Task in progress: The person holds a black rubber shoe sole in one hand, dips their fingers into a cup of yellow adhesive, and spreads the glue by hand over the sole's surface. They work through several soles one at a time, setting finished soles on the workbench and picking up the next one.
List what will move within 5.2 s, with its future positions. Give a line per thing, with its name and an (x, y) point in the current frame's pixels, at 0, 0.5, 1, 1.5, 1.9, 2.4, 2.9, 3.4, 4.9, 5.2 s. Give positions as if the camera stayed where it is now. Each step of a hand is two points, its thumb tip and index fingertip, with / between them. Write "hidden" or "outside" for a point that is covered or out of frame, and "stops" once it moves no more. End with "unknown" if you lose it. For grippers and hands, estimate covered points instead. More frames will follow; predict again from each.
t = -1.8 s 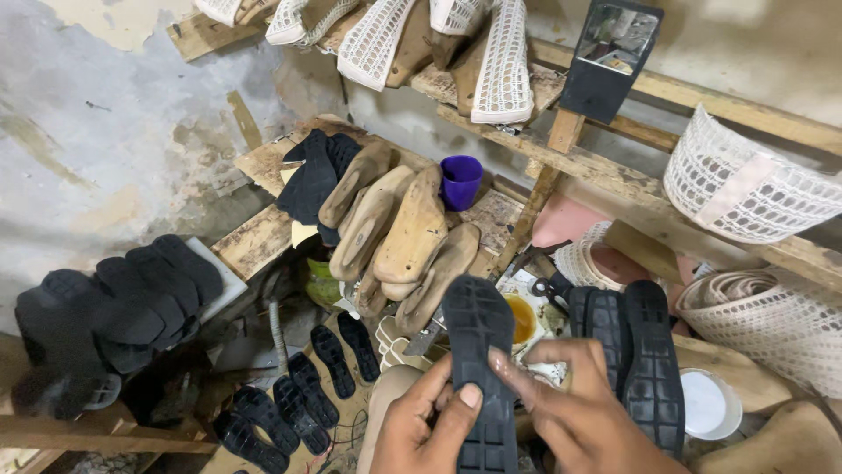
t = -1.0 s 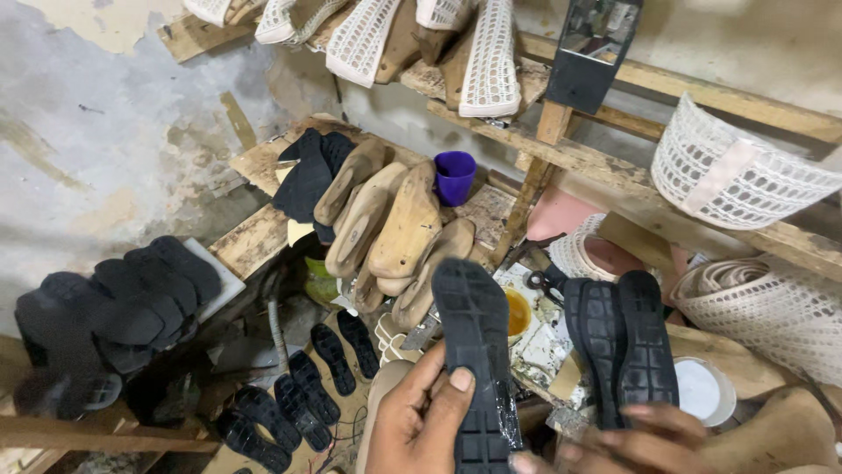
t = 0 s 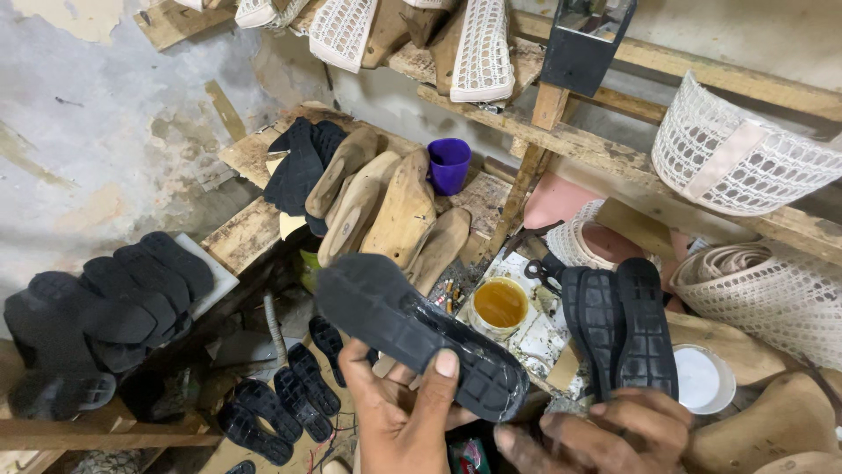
black rubber shoe sole: (418, 337) (394, 340) (435, 333) (500, 401) (484, 392) (452, 399) (465, 401) (496, 410) (451, 380) (489, 382)
left hand: (444, 355)/(381, 312) (450, 377)/(365, 321) (467, 384)/(421, 324) (512, 410)/(496, 368) (477, 357)/(456, 321) (459, 415)/(441, 355) (465, 437)/(445, 358) (478, 447)/(481, 362) (457, 416)/(446, 355) (489, 439)/(481, 358)
right hand: (511, 440)/(511, 438) (514, 433)/(496, 417) (522, 407)/(530, 410) (552, 404)/(530, 404) (518, 429)/(555, 343) (502, 339)/(501, 286) (533, 350)/(507, 325) (562, 357)/(510, 352) (524, 319)/(515, 302) (544, 366)/(511, 335)

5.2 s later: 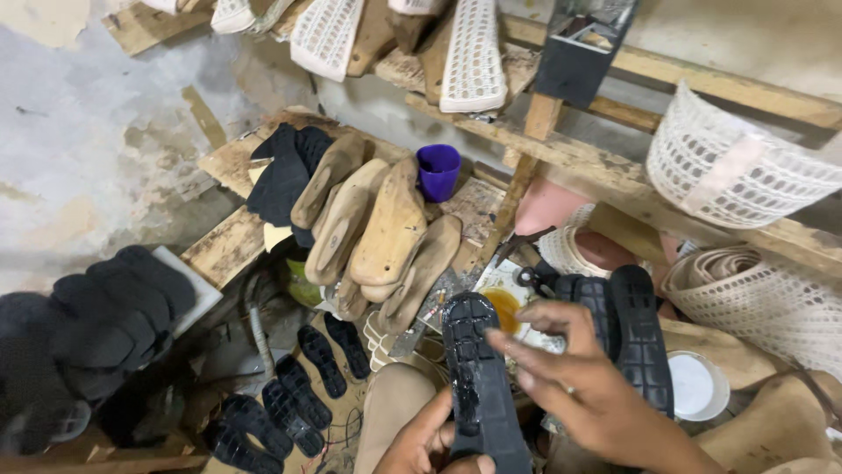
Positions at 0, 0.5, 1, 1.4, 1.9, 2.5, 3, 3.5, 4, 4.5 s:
black rubber shoe sole: (483, 398) (490, 399) (464, 385) (471, 387) (424, 368) (397, 359) (375, 349) (452, 313) (496, 426) (431, 398)
left hand: (485, 458)/(474, 371) (497, 472)/(495, 386) (468, 410)/(457, 350) (482, 427)/(458, 345) (456, 401)/(414, 319) (444, 395)/(389, 325) (439, 389)/(382, 322) (455, 399)/(431, 327) (497, 395)/(459, 337) (431, 399)/(408, 345)
right hand: (539, 381)/(505, 351) (540, 398)/(509, 389) (555, 408)/(525, 417) (540, 386)/(504, 384) (531, 422)/(516, 411) (524, 439)/(501, 448) (498, 450)/(485, 424) (577, 384)/(575, 347) (526, 395)/(556, 297) (489, 345)/(486, 309)

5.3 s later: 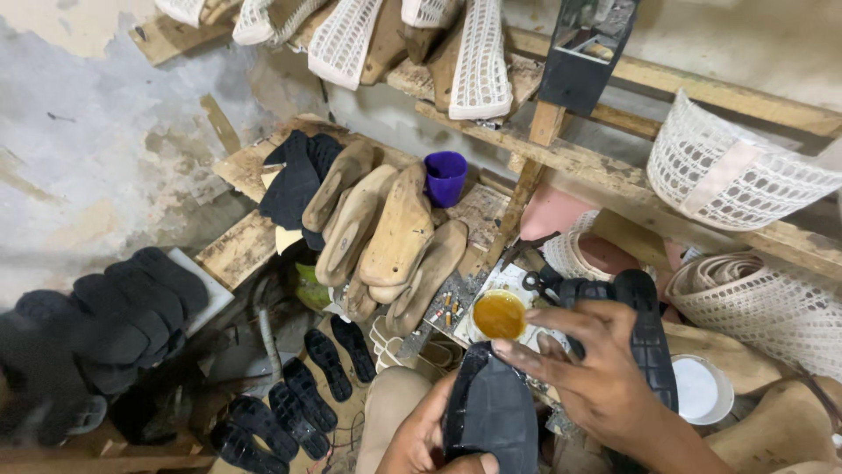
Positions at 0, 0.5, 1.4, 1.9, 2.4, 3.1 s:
black rubber shoe sole: (489, 421) (467, 408) (491, 425) (452, 389) (447, 390) (468, 382)
left hand: (488, 455)/(479, 360) (468, 426)/(448, 338) (488, 454)/(481, 361) (452, 396)/(432, 342) (450, 423)/(439, 352) (472, 425)/(449, 333)
right hand: (549, 360)/(509, 351) (530, 435)/(507, 423) (545, 400)/(495, 370) (512, 383)/(511, 324) (520, 348)/(506, 337) (545, 382)/(479, 372)

